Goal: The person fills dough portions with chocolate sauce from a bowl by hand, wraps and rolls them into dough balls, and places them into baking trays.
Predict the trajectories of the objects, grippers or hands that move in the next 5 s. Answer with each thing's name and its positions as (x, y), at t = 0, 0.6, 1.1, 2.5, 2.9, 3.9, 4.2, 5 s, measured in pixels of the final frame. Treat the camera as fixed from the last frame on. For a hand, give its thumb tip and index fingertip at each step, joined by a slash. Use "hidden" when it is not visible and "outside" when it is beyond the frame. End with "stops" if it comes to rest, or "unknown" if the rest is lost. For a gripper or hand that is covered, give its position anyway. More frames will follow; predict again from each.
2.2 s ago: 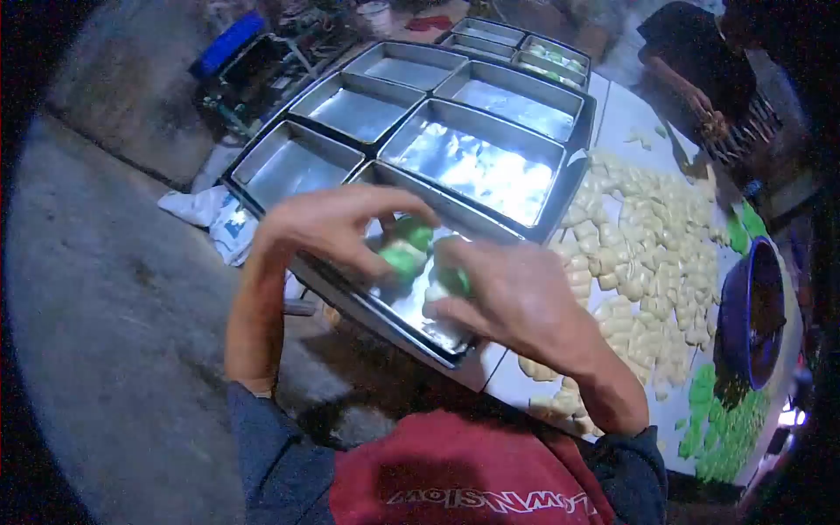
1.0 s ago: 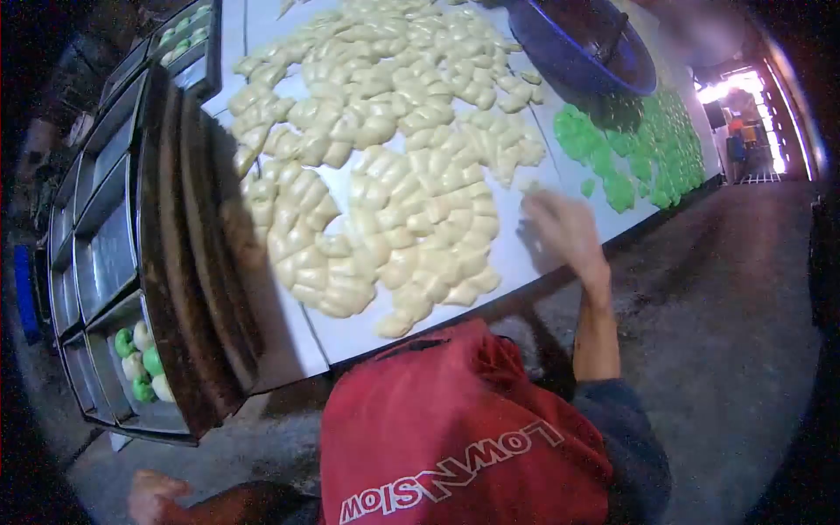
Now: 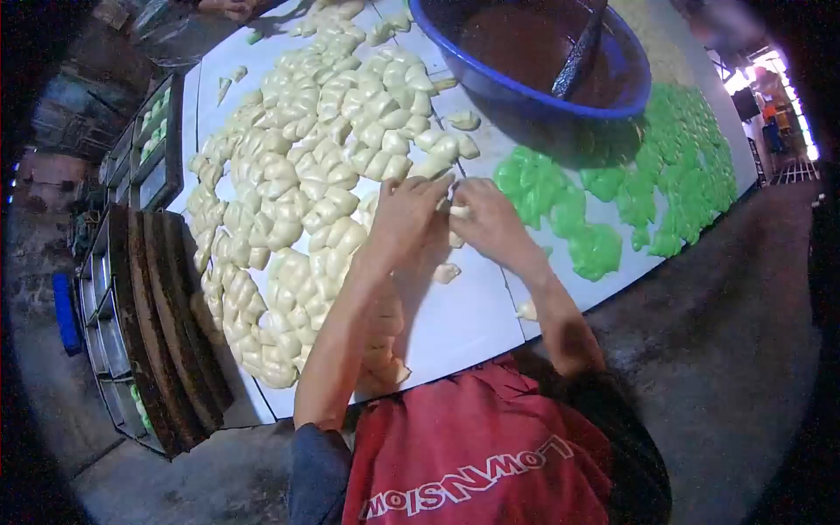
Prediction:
cream dough portion: (459, 211) (488, 213) (559, 214) (495, 92) (525, 55) (453, 241) (458, 235) (479, 301)
left hand: (437, 214)/(452, 178) (464, 231)/(470, 203) (465, 218)/(461, 181) (513, 191)/(502, 169) (513, 168)/(506, 154) (440, 212)/(444, 205) (451, 241)/(455, 225) (466, 320)/(470, 296)
right hand: (457, 217)/(458, 198) (478, 228)/(478, 209) (579, 218)/(563, 190) (502, 105)/(499, 101) (518, 24)/(517, 40) (453, 230)/(447, 218) (460, 253)/(467, 227) (485, 290)/(484, 277)

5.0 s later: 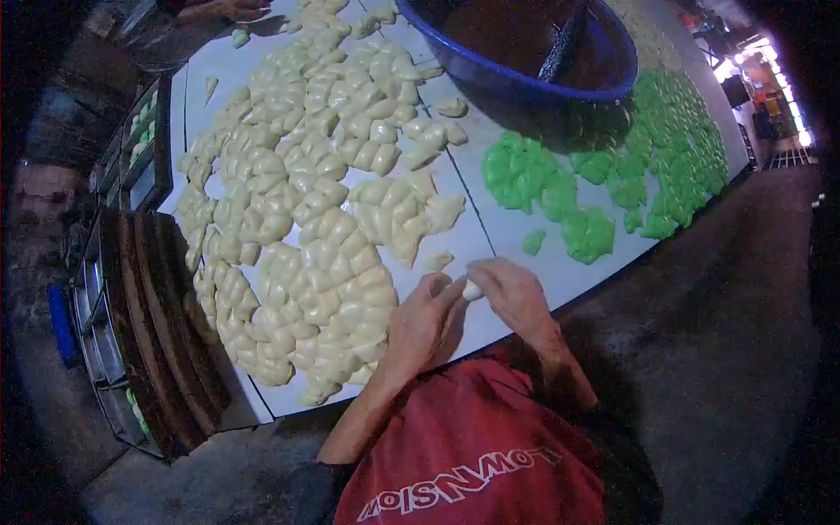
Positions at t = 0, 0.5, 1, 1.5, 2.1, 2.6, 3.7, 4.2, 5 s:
cream dough portion: hidden (461, 138) (540, 162) (489, 229) (478, 247) (492, 228) (525, 169) (531, 99) (509, 44)
left hand: (460, 306)/(464, 282) (443, 193)/(436, 170) (452, 159)/(454, 133) (432, 259)/(441, 239) (432, 260)/(440, 238) (483, 261)/(472, 229) (500, 163)/(492, 151) (557, 166)/(537, 136) (491, 148)/(487, 138)
right hand: (478, 275)/(477, 262) (467, 141)/(467, 138) (568, 145)/(545, 146) (472, 232)/(473, 224) (468, 253)/(468, 248) (493, 237)/(489, 209) (534, 173)/(534, 163) (546, 73)/(538, 74) (492, 22)/(489, 33)

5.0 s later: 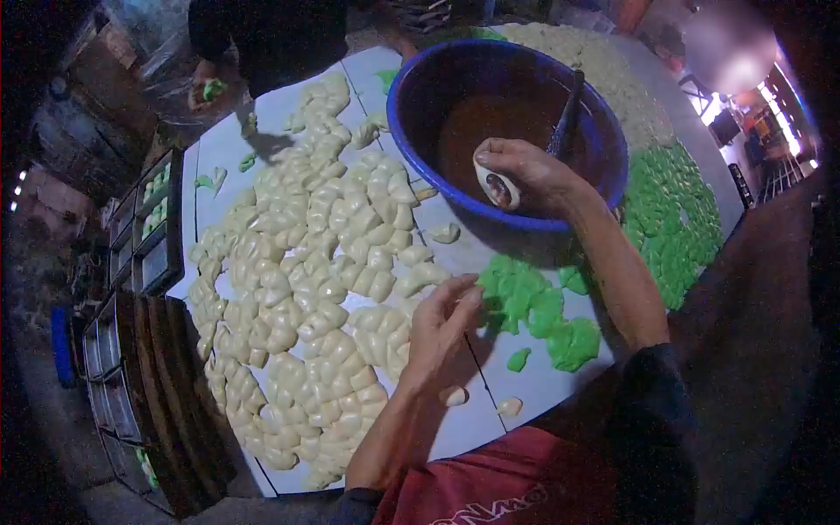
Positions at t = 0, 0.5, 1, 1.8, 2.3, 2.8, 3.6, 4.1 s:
cream dough portion: (496, 181) (467, 304) (450, 348) (441, 368) (446, 380) (445, 376) hidden hidden
left hand: (474, 295)/(473, 278) (446, 309)/(450, 299) (435, 326)/(444, 321) (427, 363)/(441, 349) (439, 374)/(442, 369) (453, 405)/(453, 390) (474, 395)/(473, 379) (560, 339)/(565, 327)
right hand: (480, 158)/(478, 168) (471, 321)/(468, 284) (450, 333)/(445, 329) (436, 371)/(448, 354) (446, 385)/(449, 366) (459, 377)/(453, 363) (607, 346)/(610, 338) (603, 327)/(603, 316)

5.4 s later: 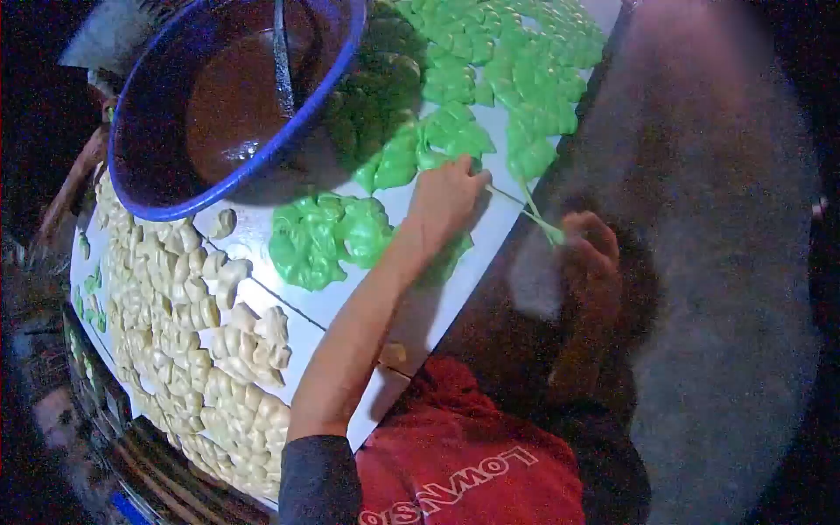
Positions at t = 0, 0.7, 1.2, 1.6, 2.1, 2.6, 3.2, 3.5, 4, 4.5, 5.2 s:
green dough portion: (554, 235) (447, 256) (377, 304) (401, 305) (390, 294) (355, 299) (270, 328) (177, 160) (224, 169) (194, 289) (257, 367)
left hand: (467, 192)/(487, 175) (366, 312)/(348, 293) (359, 325)/(349, 304) (379, 317)/(373, 298) (391, 330)/(375, 295) (341, 319)/(344, 298) (317, 346)/(254, 244) (269, 298)/(254, 263) (240, 325)/(241, 302) (186, 318)/(212, 279) (231, 366)/(237, 345)
right hand: (576, 241)/(574, 230) (438, 257)/(432, 249) (372, 312)/(372, 297) (387, 320)/(387, 307) (401, 288)/(399, 271) (353, 310)/(346, 278) (258, 321)/(247, 303) (167, 163)/(170, 151) (221, 182)/(230, 170) (168, 260)/(169, 259) (252, 359)/(242, 344)

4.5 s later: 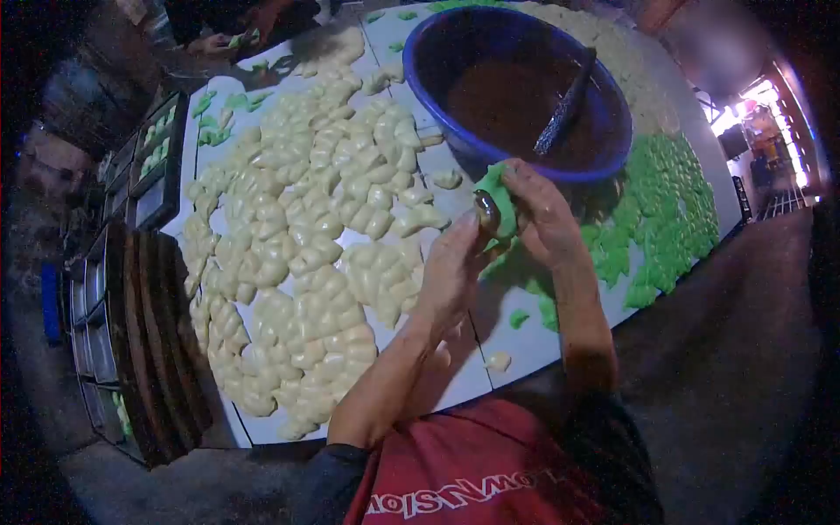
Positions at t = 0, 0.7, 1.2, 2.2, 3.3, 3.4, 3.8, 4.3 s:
green dough portion: (495, 205) (441, 295) (450, 308) (466, 344) (433, 347) (436, 346) (440, 342) (429, 352)
left hand: (468, 214)/(495, 211) (436, 276)/(436, 266) (441, 302)/(456, 286) (451, 339)/(450, 327) (428, 333)/(424, 313) (429, 324)/(429, 317) (423, 350)/(403, 325) (441, 362)/(416, 333)
right hand: (510, 173)/(496, 171) (447, 285)/(443, 269) (452, 303)/(465, 288) (482, 347)/(485, 338) (444, 316)/(436, 315) (439, 318)/(437, 314) (451, 324)/(446, 314) (431, 340)/(431, 343)

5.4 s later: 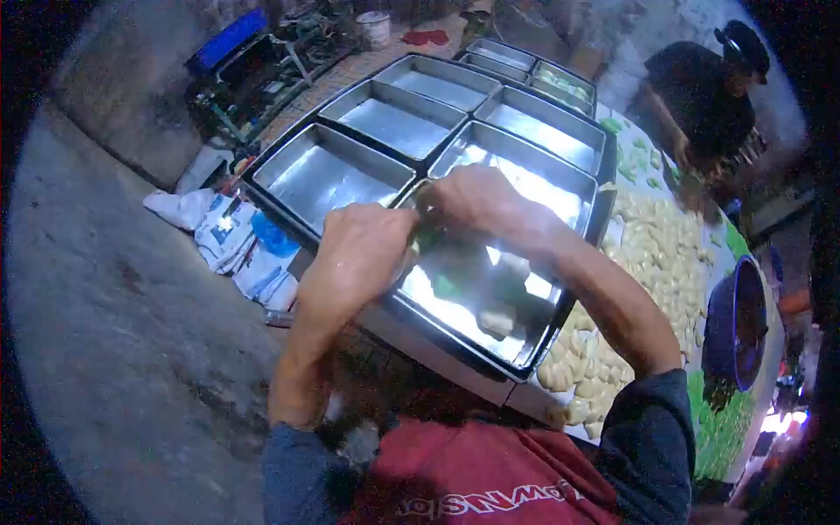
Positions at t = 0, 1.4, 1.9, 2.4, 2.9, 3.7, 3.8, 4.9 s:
green dough portion: (427, 234) (521, 266) hidden hidden hidden hidden hidden hidden
cream dough portion: hidden hidden (629, 432) (658, 422) (689, 380) (716, 333) (715, 335) (695, 382)
left hand: (408, 249)/(407, 214) (492, 322)/(508, 276) (625, 425)/(646, 414) (654, 428)/(664, 410) (705, 435)/(716, 404) (692, 389)/(689, 381) (694, 390)/(690, 382) (699, 384)/(694, 377)
right hand: (438, 212)/(444, 204) (648, 407)/(647, 407) (616, 438)/(618, 434) (660, 427)/(659, 414) (709, 418)/(709, 408) (715, 337)/(713, 332) (715, 338)/(712, 335) (689, 392)/(693, 385)

